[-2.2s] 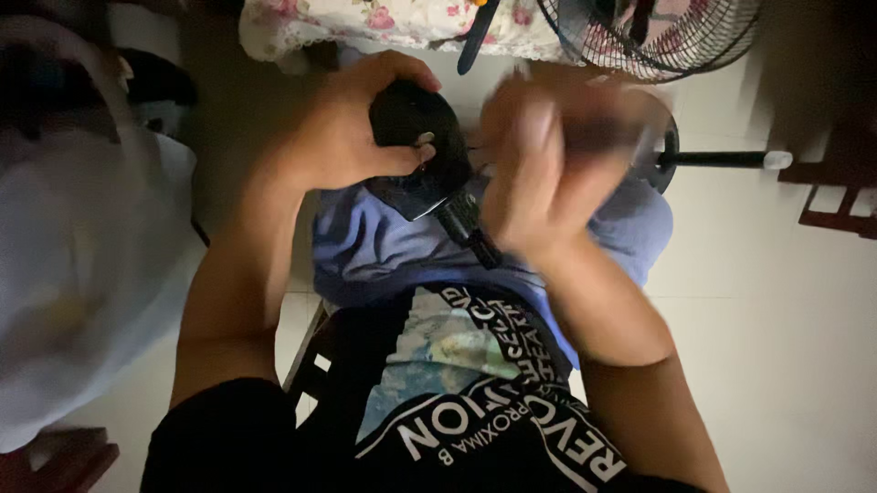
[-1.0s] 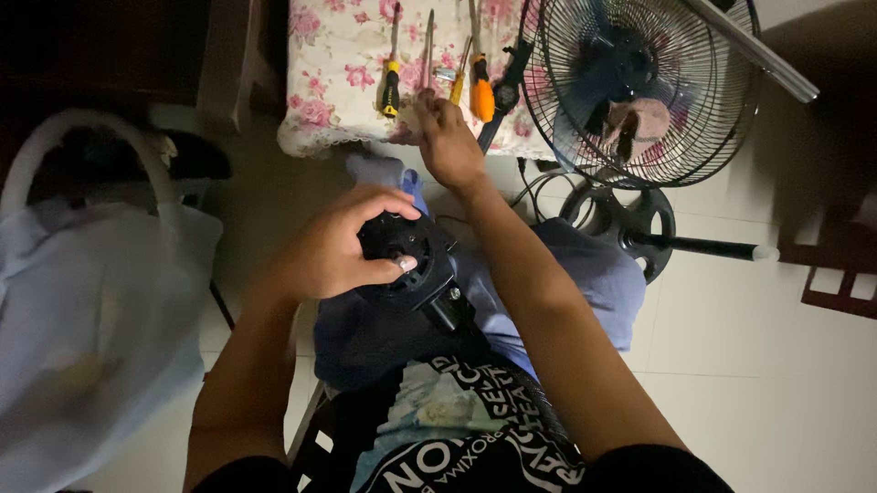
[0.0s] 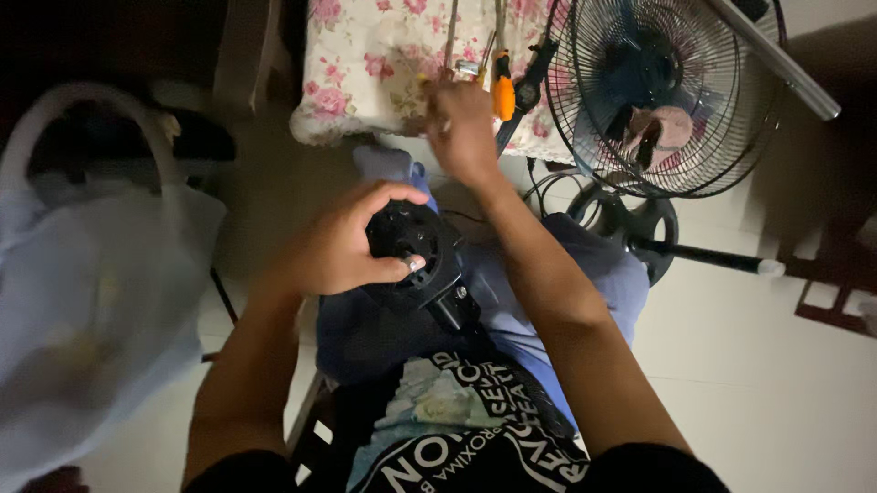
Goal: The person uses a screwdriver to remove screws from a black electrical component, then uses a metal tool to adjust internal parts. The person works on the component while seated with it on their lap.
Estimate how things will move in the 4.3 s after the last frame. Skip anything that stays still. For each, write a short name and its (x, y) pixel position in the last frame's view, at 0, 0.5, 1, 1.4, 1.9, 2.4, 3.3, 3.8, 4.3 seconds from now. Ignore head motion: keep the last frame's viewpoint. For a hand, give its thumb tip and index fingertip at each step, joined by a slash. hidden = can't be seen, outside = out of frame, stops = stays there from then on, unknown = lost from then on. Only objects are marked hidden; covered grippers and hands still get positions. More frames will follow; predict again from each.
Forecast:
black fan motor: (411, 256) (413, 266) (418, 269) (421, 268) (424, 264) (427, 257) (438, 251) (434, 268) (437, 274)
black and yellow screwdriver: (428, 85) (530, 266) (524, 285) (518, 290) (469, 409) (510, 305) hidden hidden (489, 388)
left hand: (412, 266)/(424, 202) (415, 277)/(429, 206) (411, 277)/(433, 212) (417, 274)/(435, 211) (426, 265)/(436, 211) (426, 254)/(438, 214) (432, 251)/(451, 211) (431, 264)/(452, 231) (452, 252)/(447, 235)
right hand: (432, 113)/(430, 90) (572, 245)/(587, 215) (557, 245)/(581, 214) (551, 245)/(575, 207) (465, 275)/(467, 258) (505, 237)/(494, 233) (538, 203)/(503, 228) (529, 240)/(533, 234) (464, 265)/(483, 257)

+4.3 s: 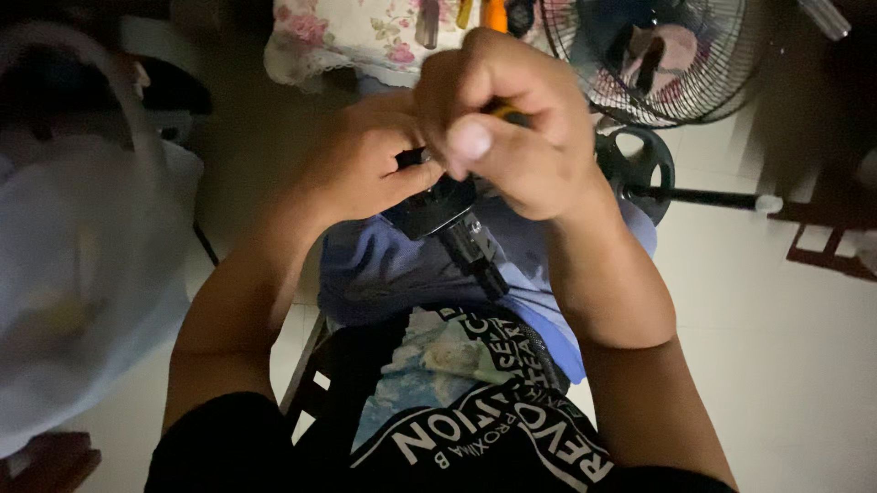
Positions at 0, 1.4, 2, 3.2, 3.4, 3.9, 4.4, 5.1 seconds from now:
black fan motor: (429, 194) (437, 189) (444, 182) (436, 177) (432, 186) (434, 186) (443, 186) (446, 179)
black and yellow screwdriver: (502, 114) hidden hidden (552, 147) (525, 163) (500, 157) (536, 166) (520, 131)
left hand: (444, 168)/(438, 150) (456, 146)/(445, 142) (465, 138)/(459, 124) (455, 154)/(465, 124) (452, 166)/(459, 145) (457, 192)/(448, 173) (475, 191)/(463, 159) (466, 177)/(459, 153)
right hand: (459, 127)/(479, 133) (503, 21)/(477, 95) (555, 10)/(498, 75) (682, 88)/(570, 126) (615, 131)/(531, 140) (570, 117)/(533, 123) (587, 128)/(574, 126) (573, 120)/(570, 97)

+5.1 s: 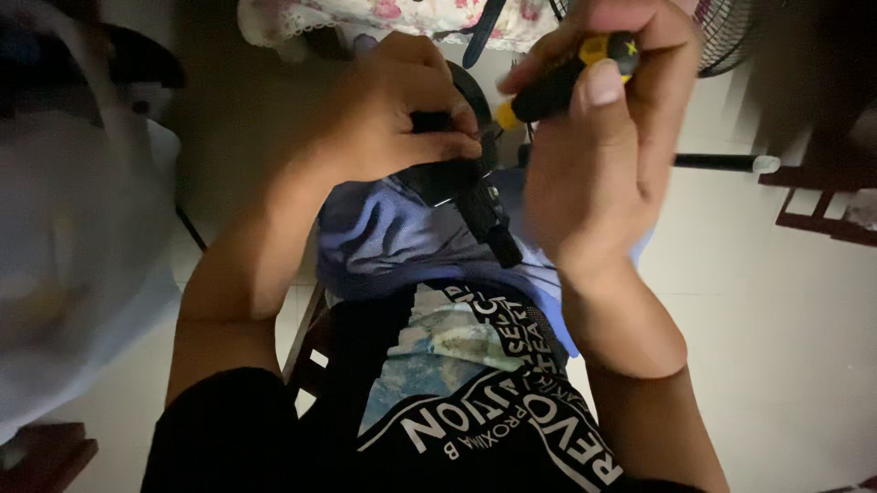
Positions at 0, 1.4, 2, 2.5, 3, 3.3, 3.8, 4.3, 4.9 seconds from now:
black fan motor: (447, 157) (458, 147) (462, 143) (458, 141) (458, 142) (455, 143) (449, 156) (440, 155) (435, 154)
black and yellow screwdriver: (534, 101) (565, 121) (547, 123) (525, 140) (536, 132) (552, 133) (544, 152) (514, 163) (505, 158)
left hand: (468, 154)/(461, 128) (488, 118)/(480, 98) (487, 114)/(475, 103) (481, 120)/(477, 101) (476, 123)/(476, 109) (474, 126)/(469, 112) (446, 155)/(459, 130) (430, 168)/(446, 152) (419, 162)/(440, 150)
right hand: (595, 86)/(590, 61) (616, 89)/(588, 89) (612, 155)/(618, 88) (550, 168)/(555, 124) (545, 161)/(578, 96) (544, 168)/(599, 86) (547, 158)/(576, 119) (539, 201)/(542, 147) (523, 177)/(521, 142)

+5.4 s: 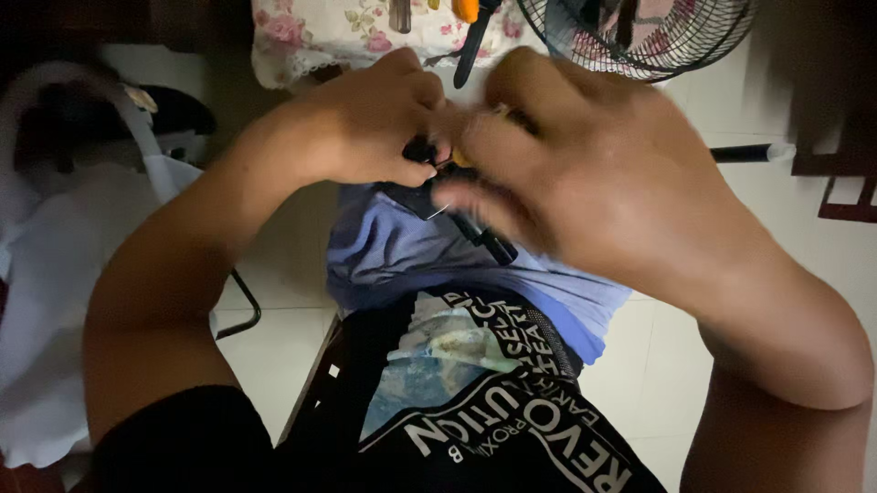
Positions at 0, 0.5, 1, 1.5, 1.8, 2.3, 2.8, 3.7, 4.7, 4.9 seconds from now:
black and yellow screwdriver: (470, 151) (489, 152) (575, 128) (581, 134) (557, 147) (522, 146) (482, 132) (454, 137) (468, 137) (477, 137)
right hand: (454, 199)/(448, 123) (512, 179)/(513, 141) (615, 142)/(639, 126) (621, 135)/(648, 114) (584, 150)/(609, 130) (539, 149)/(560, 124) (484, 127)/(514, 88) (471, 134)/(459, 87) (485, 117)/(480, 56) (458, 187)/(472, 91)

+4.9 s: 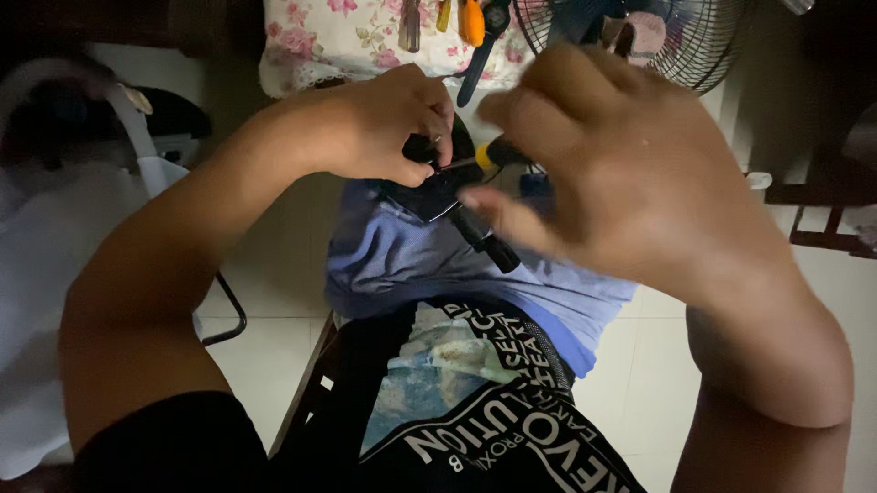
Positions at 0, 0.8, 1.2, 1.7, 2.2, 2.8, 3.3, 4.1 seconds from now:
black fan motor: (433, 171) (437, 170) (439, 173) (435, 175) (440, 172) (444, 196) (442, 186) (446, 181)
black and yellow screwdriver: (499, 152) (512, 143) (503, 151) (511, 149) (608, 96) (483, 163) (494, 170) (499, 166)
left hand: (425, 176)/(435, 169) (429, 179)/(436, 163) (435, 181)/(442, 167) (434, 184)/(427, 171) (451, 174)/(441, 148) (481, 182)/(465, 158) outside outside
right hand: (477, 199)/(496, 110) (487, 154)/(514, 118) (525, 182)/(510, 128) (499, 178)/(516, 122) (720, 71)/(726, 65) (465, 208)/(487, 177) (464, 218)/(494, 184) (470, 213)/(500, 179)

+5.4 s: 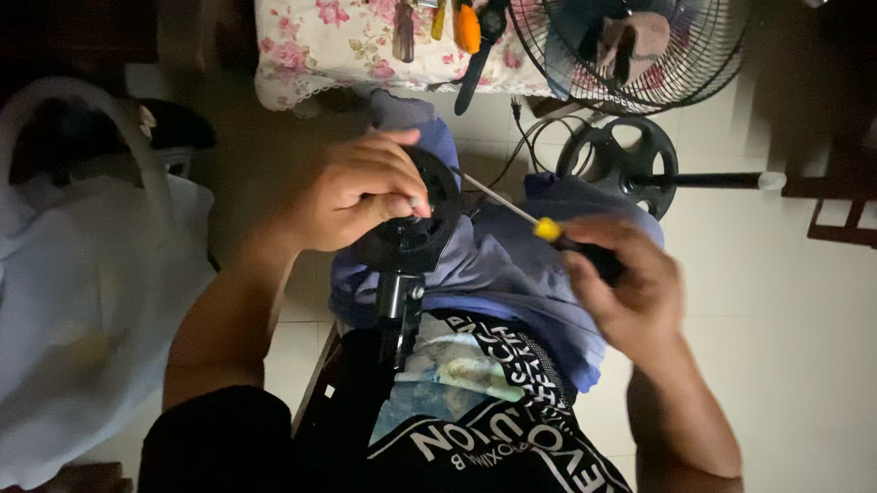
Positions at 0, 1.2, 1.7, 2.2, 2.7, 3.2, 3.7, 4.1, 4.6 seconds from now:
black fan motor: (408, 216) (414, 220) (413, 220) (417, 222) (418, 230) (423, 225) (418, 227) (419, 230) (423, 232)
black and yellow screwdriver: (559, 238) (535, 211) (460, 196) (452, 185) (464, 183) (476, 180) (510, 199) (475, 192) (498, 178)
left hand: (417, 209)/(416, 208) (443, 205)/(456, 199) (459, 211)/(458, 193) (455, 199)/(450, 186) (463, 215)/(452, 193) (469, 205)/(464, 184) (461, 203)/(464, 186) (455, 204)/(455, 189) (471, 216)/(459, 190)
right hand: (575, 259)/(580, 233) (543, 224)/(543, 198) (461, 176)/(498, 165) (453, 147)/(486, 145) (500, 154)/(508, 161) (525, 138)/(516, 147) (561, 155)/(532, 169) (521, 140)/(507, 160) (514, 170)/(520, 161)

